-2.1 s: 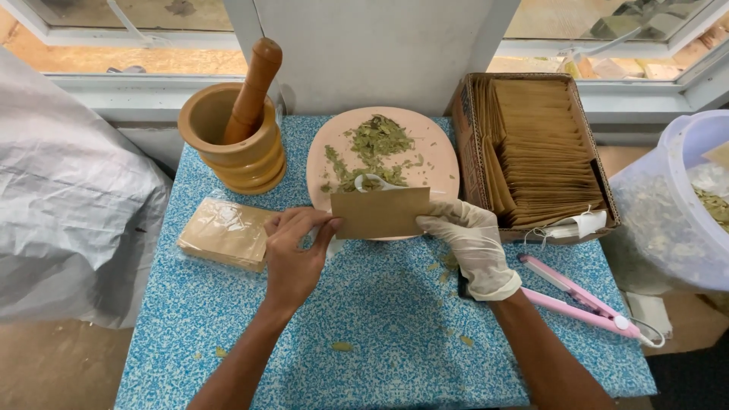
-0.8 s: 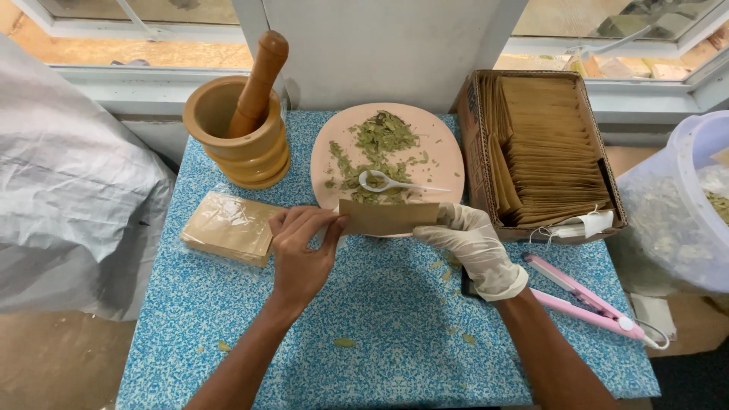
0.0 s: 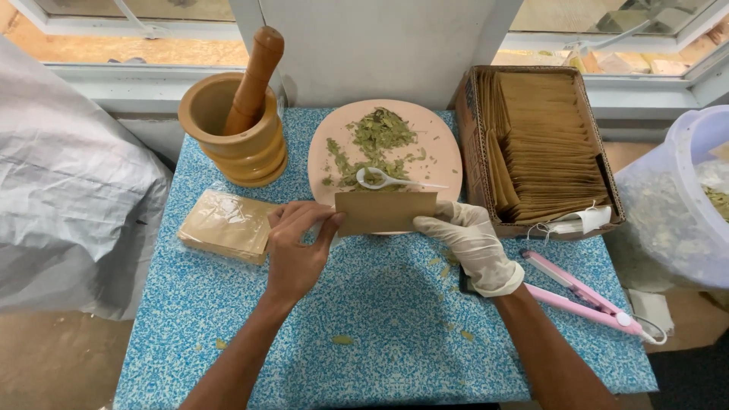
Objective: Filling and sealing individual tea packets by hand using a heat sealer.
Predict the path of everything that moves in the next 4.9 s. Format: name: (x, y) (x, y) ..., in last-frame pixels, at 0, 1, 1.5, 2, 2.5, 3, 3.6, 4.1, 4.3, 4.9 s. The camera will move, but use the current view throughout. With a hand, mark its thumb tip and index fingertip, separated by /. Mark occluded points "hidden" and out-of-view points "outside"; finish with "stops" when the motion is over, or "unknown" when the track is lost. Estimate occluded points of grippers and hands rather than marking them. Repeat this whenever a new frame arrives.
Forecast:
brown paper pouch: (385, 212) (389, 219) (397, 219) (397, 220) (397, 221) (387, 231) (377, 254) (381, 260) (382, 260) (372, 248)
white filled tea bag: hidden hidden hidden (346, 246) (347, 246) (345, 207) (351, 188) (393, 213) (390, 210) (375, 207)
left hand: (338, 213)/(338, 215) (340, 218)/(344, 217) (353, 225)/(352, 224) (352, 226)/(351, 228) (352, 229)/(351, 231) (337, 218)/(340, 218) (372, 244)/(353, 205) (396, 300)/(388, 218) (397, 289)/(389, 220) (381, 266)/(370, 213)
right hand: (406, 218)/(412, 206) (399, 237)/(407, 224) (408, 221)/(404, 215) (410, 218)/(401, 221) (415, 230)/(411, 228) (407, 247)/(400, 237) (392, 269)/(386, 239) (390, 272)/(375, 245) (394, 269)/(375, 245) (426, 229)/(395, 227)

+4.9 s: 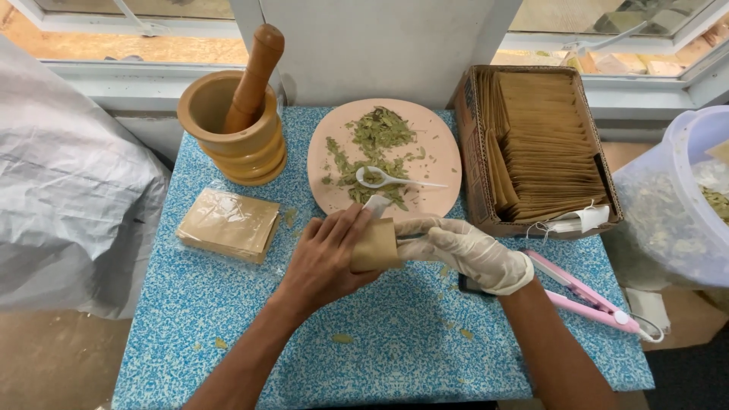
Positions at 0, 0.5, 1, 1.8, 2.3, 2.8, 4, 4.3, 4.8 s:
brown paper pouch: (374, 246) (386, 271) (371, 252) (361, 233) (360, 233) (361, 234) (364, 241) (364, 246) (369, 258)
white filled tea bag: (377, 205) (392, 224) (408, 218) (413, 208) (408, 218) (408, 219) (405, 230) (407, 240) (401, 247)
left hand: (382, 264)/(372, 211) (393, 295)/(396, 237) (382, 276)/(375, 217) (379, 252)/(353, 203) (380, 250)/(353, 201) (381, 251)/(353, 201) (381, 264)/(363, 206) (381, 275)/(367, 210) (381, 291)/(380, 223)
right hand: (427, 227)/(397, 225) (386, 232)/(392, 197) (411, 215)/(420, 215) (402, 219)/(420, 199) (391, 234)/(406, 207) (397, 236)/(406, 213) (388, 229)/(401, 212) (420, 220)/(421, 205) (412, 313)/(394, 264)

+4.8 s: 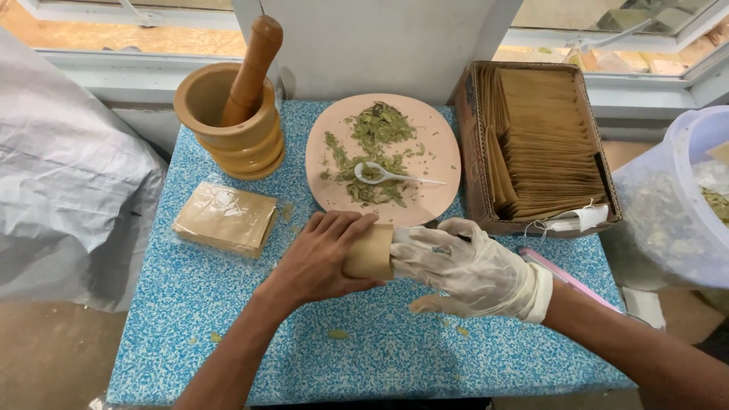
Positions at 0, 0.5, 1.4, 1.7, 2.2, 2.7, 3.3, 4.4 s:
brown paper pouch: (368, 253) (370, 259) stops
left hand: (379, 286)/(380, 218) (381, 292)/(382, 223) (391, 296)/(383, 245) (386, 287)/(382, 235) (384, 285)/(385, 230) (390, 291)/(384, 235) (385, 285)/(384, 224) (390, 289)/(390, 227)
right hand: (410, 309)/(393, 260) (410, 321)/(381, 265) (382, 328)/(386, 271) (387, 328)/(366, 264) (385, 329)/(396, 275) (380, 328)/(395, 273) (412, 274)/(413, 242) (424, 284)/(404, 280)

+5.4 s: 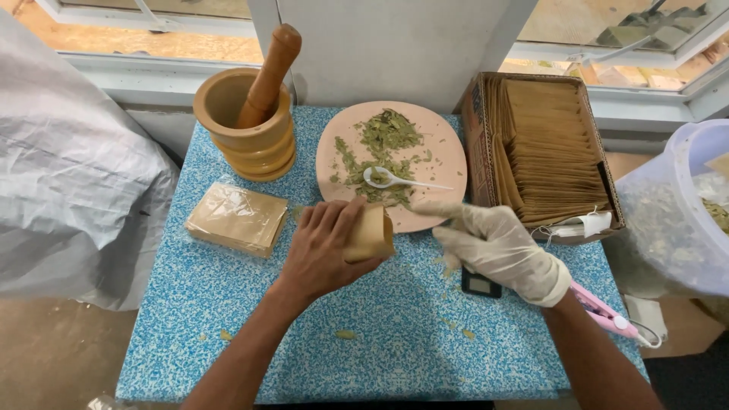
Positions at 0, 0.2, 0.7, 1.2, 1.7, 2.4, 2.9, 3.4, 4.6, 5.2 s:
brown paper pouch: (368, 235) (369, 233) (373, 240) (377, 252) (384, 260) (379, 255) (379, 254) (382, 258) (377, 252) (386, 263)
left hand: (383, 257)/(365, 200) (390, 255)/(367, 196) (391, 262)/(374, 201) (397, 282)/(387, 213) (398, 289)/(397, 224) (397, 291)/(391, 220) (395, 290)/(389, 219) (398, 291)/(394, 222) (391, 289)/(385, 216) (398, 294)/(399, 226)
right hand: (435, 234)/(418, 208) (379, 245)/(388, 196) (393, 222)/(393, 216) (396, 251)/(391, 251) (406, 268)/(399, 287) (444, 257)/(409, 255) (445, 247)/(415, 243) (410, 267)/(390, 259) (439, 265)/(411, 261) (407, 270)/(385, 265)

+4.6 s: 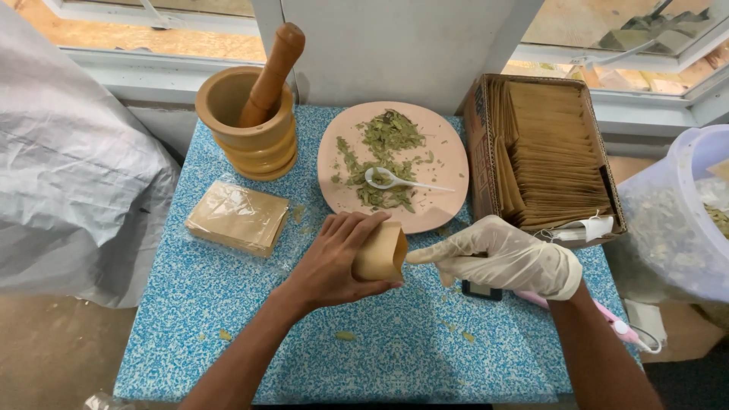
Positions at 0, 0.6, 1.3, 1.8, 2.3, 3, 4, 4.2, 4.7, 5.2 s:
brown paper pouch: (379, 253) (388, 263) (381, 255) (382, 255) (370, 230) (382, 250) (385, 265) (388, 261) (386, 256) (378, 236)
left hand: (393, 290)/(387, 217) (400, 295)/(402, 227) (397, 290)/(391, 218) (399, 291)/(394, 219) (390, 257)/(362, 192) (382, 233)/(372, 226) (384, 233)/(378, 237) (375, 228)/(373, 228) (376, 232)/(374, 228) (364, 214)/(365, 211)
right hand: (441, 267)/(413, 263) (409, 272)/(387, 266) (440, 273)/(416, 277) (425, 244)/(404, 241) (379, 244)/(394, 203) (370, 246)/(380, 231) (388, 232)/(400, 225) (400, 219)/(408, 229) (393, 222)/(401, 216) (413, 239)/(433, 197)

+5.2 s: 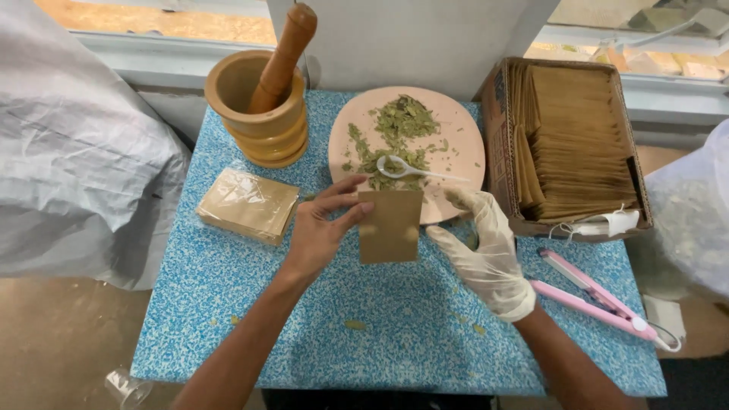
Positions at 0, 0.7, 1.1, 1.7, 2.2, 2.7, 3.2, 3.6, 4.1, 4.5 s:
brown paper pouch: (390, 227) (390, 228) (396, 235) (389, 254) (394, 258) (397, 256) (398, 256) (399, 257) stops
pink heat sealer: (595, 301) (573, 289) (490, 248) (420, 223) (423, 228) (426, 226) (426, 228) (431, 229) (435, 229) (446, 231)
left hand: (376, 204)/(376, 201) (370, 204)/(375, 204) (380, 213)/(382, 212) (386, 223)/(386, 218) (393, 231)/(394, 224) (395, 232)/(395, 225) (397, 233)/(397, 225) stops
right hand: (426, 229)/(448, 187) (557, 308)/(574, 265) (476, 271)/(492, 223) (396, 243)/(414, 196) (416, 244)/(426, 215) (419, 242)/(429, 214) (418, 241)/(427, 215) (413, 240)/(421, 215) (419, 239)/(426, 220) (417, 242)/(425, 224)

